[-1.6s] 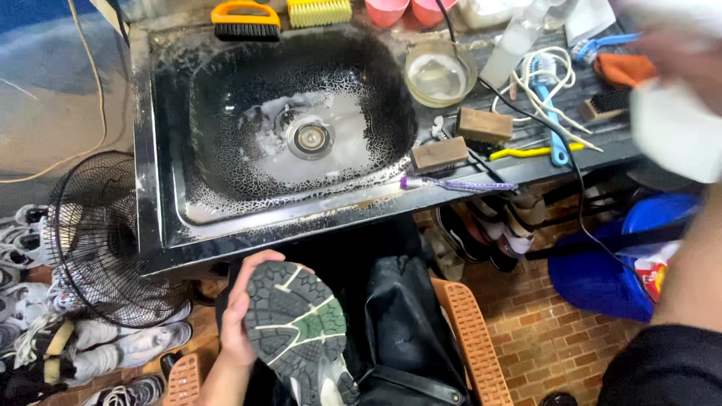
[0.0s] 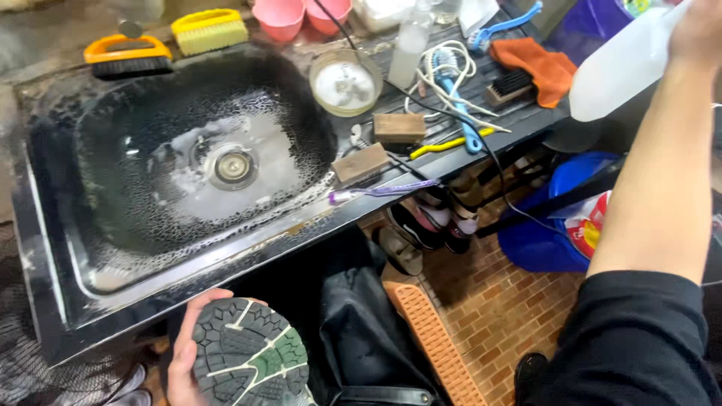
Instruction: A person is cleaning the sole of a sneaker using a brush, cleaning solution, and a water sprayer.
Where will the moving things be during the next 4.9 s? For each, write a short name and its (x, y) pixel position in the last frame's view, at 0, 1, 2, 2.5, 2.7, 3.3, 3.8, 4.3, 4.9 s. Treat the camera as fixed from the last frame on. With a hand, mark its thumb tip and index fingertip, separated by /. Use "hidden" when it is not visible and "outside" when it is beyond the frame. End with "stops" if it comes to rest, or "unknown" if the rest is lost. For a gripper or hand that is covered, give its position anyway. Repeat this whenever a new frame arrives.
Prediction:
sneaker with dark gray and green sole: (253, 363) (271, 349) (259, 356) (254, 365) (254, 376) (216, 402) outside outside outside
purple toothbrush: (385, 191) (385, 191) (385, 191) (385, 191) (385, 191) (386, 82) (377, 76) (309, 183) (207, 386)
white spray bottle: hidden (648, 52) (636, 44) (593, 72) (593, 72) (593, 72) (593, 72) hidden hidden
left hand: (189, 345)/(229, 295) (218, 327)/(249, 286) (200, 338)/(236, 290) (193, 343)/(232, 294) (190, 345)/(229, 298) (143, 372)/(193, 318) (110, 393)/(164, 336) outside/(154, 375) outside

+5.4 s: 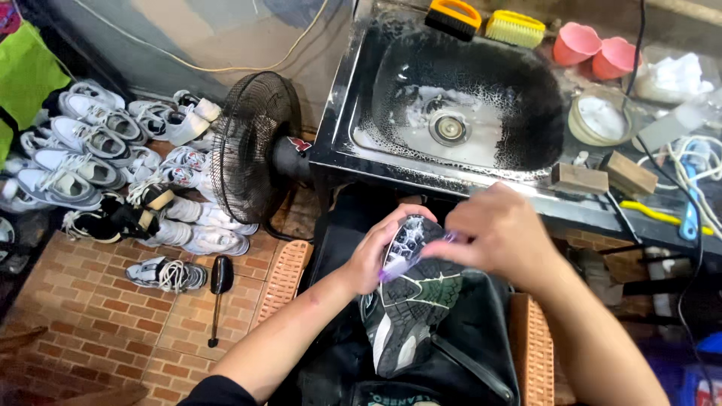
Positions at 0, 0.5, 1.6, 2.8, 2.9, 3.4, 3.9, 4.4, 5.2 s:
sneaker with dark gray and green sole: (413, 295) (402, 290) (408, 312) (400, 308) (400, 315) (415, 312) (409, 300) (409, 305) (376, 307)
purple toothbrush: (434, 246) (431, 223) (442, 254) (440, 265) (439, 274) (470, 261) (468, 232) (448, 253) (421, 279)
left hand: (396, 225)/(430, 216) (376, 228)/(414, 216) (382, 236)/(423, 226) (365, 242)/(402, 232) (367, 246)/(405, 235) (392, 251)/(431, 244) (385, 232)/(421, 227) (387, 235)/(424, 232) (327, 240)/(364, 219)
right hand: (426, 237)/(468, 236) (437, 222)/(466, 242) (451, 250)/(476, 279) (453, 272)/(495, 300) (452, 267)/(497, 289) (477, 264)/(515, 258) (471, 244)/(509, 245) (454, 252)/(504, 246) (434, 286)/(459, 310)

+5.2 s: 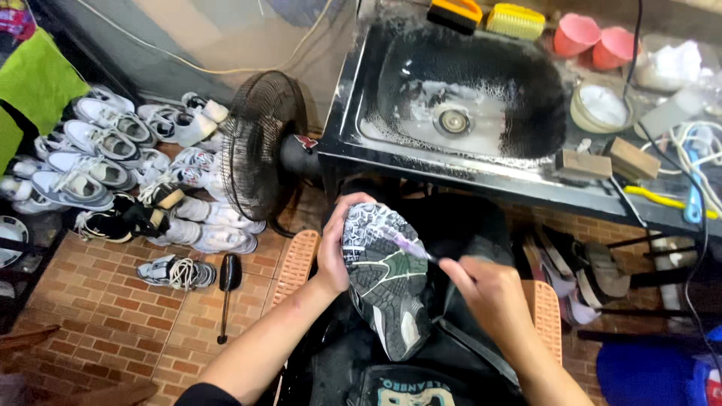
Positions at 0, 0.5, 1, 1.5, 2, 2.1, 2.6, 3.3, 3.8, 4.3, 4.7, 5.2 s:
sneaker with dark gray and green sole: (387, 280) (409, 276) (410, 271) (411, 270) (406, 270) (412, 269) (404, 272) (399, 270) (401, 269) (404, 268) (411, 268) (405, 267)
purple toothbrush: (429, 256) (450, 257) (473, 244) (442, 250) (468, 250) (459, 247) (435, 255) (427, 260) (422, 264) (422, 277) (435, 270) (424, 267)
left hand: (338, 216)/(372, 197) (372, 211)/(406, 197) (378, 209)/(413, 199) (381, 205)/(417, 196) (373, 207)/(410, 198) (378, 205)/(413, 195) (371, 209)/(406, 199) (363, 208)/(395, 196) (363, 209)/(392, 193) (368, 206)/(399, 193) stops
right hand: (442, 262)/(467, 286) (458, 254)/(482, 264) (474, 250)/(501, 255) (455, 249)/(477, 251) (471, 250)/(492, 253) (464, 249)/(485, 252) (440, 254)/(467, 267) (432, 262)/(459, 277) (427, 264)/(451, 280) (426, 278)/(449, 286) (437, 263)/(464, 274) (430, 263)/(458, 270)

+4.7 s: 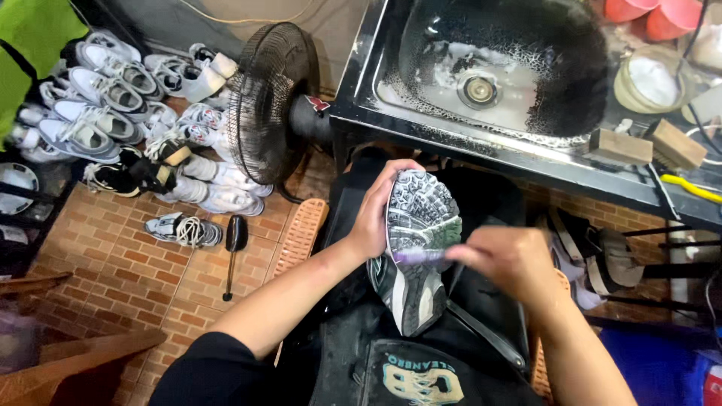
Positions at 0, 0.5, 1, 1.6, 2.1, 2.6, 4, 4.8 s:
sneaker with dark gray and green sole: (420, 253) (413, 250) (419, 252) (422, 255) (430, 260) (424, 248) (452, 236) (446, 227)
purple toothbrush: (444, 255) (433, 251) (449, 250) (446, 252) (457, 252) (487, 227) (477, 243) (471, 235)
left hand: (389, 182)/(423, 170) (383, 182)/(418, 169) (389, 178)/(424, 166) (393, 180)/(431, 169) (402, 186)/(439, 177) (398, 177)/(434, 171) (422, 157)/(457, 151) (421, 147)/(457, 146)
right hand: (447, 248)/(475, 262) (440, 248)/(470, 258) (449, 243)/(482, 249) (449, 252)/(483, 255) (463, 251)/(497, 261) (487, 234)/(515, 243) (479, 241)/(504, 247) (468, 231)/(515, 236)

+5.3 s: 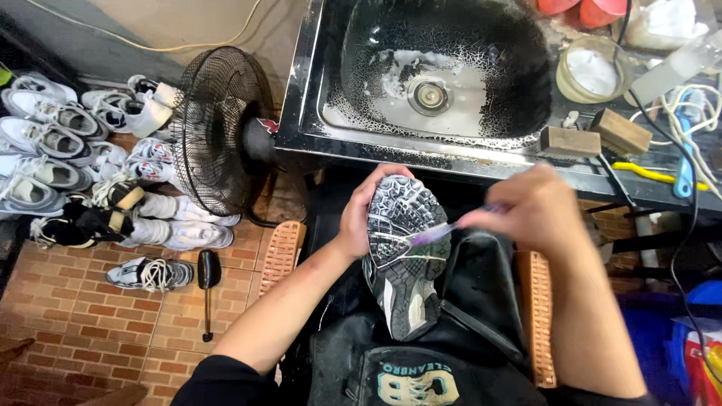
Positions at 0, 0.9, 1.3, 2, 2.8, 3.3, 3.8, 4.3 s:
sneaker with dark gray and green sole: (407, 256) (406, 273) (410, 272) (372, 255) (369, 251) (364, 237) (365, 249) (367, 261)
purple toothbrush: (455, 226) (460, 261) (485, 229) outside (437, 87) (433, 77) (466, 40) (481, 31)
left hand: (372, 185)/(409, 177) (367, 202)/(409, 191) (372, 200)/(414, 187) (324, 193)/(361, 184) (324, 191)/(366, 180) (321, 185)/(362, 176) (323, 192)/(363, 184) (322, 199)/(361, 188)
right hand: (448, 231)/(496, 226) (461, 262)/(503, 247) (482, 227)/(523, 220) outside (441, 97)/(442, 91) (430, 81)/(433, 89) (477, 47)/(480, 61) (490, 41)/(492, 44)

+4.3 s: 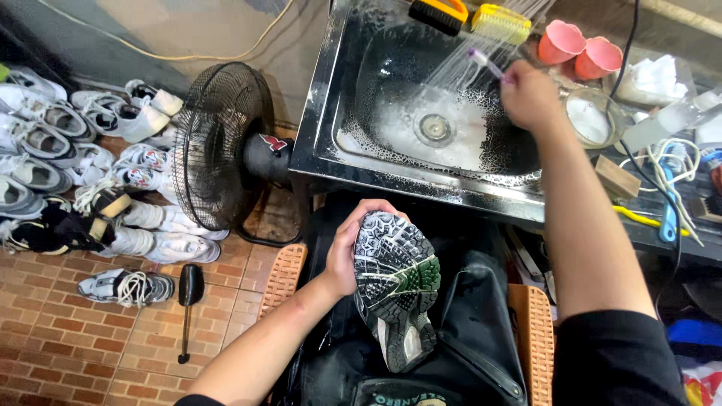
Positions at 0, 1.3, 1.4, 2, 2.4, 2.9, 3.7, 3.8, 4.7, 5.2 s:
sneaker with dark gray and green sole: (397, 289) (397, 290) (397, 289) (398, 278) (399, 283) (379, 270) (407, 292) (407, 287) (405, 284) (400, 280)
purple toothbrush: (498, 72) (497, 101) (499, 104) (621, 104) (618, 118) (567, 128) (448, 284) (473, 242) (476, 264) (466, 283)
left hand: (355, 224)/(392, 215) (354, 220)/(394, 210) (355, 220)/(394, 210) (359, 219)/(391, 210) (352, 223)/(388, 211) (341, 202)/(374, 196) (382, 216)/(415, 217) (382, 217)/(416, 217) (375, 210)/(417, 212) (367, 209)/(408, 209)
right hand: (506, 83)/(507, 85) (471, 85)/(477, 98) (476, 92)/(480, 99) (633, 113)/(641, 128) (629, 126)/(625, 125) (584, 139)/(580, 145) (463, 278)/(498, 258) (481, 259)/(508, 252) (474, 268)/(498, 262) (468, 283)/(482, 286)

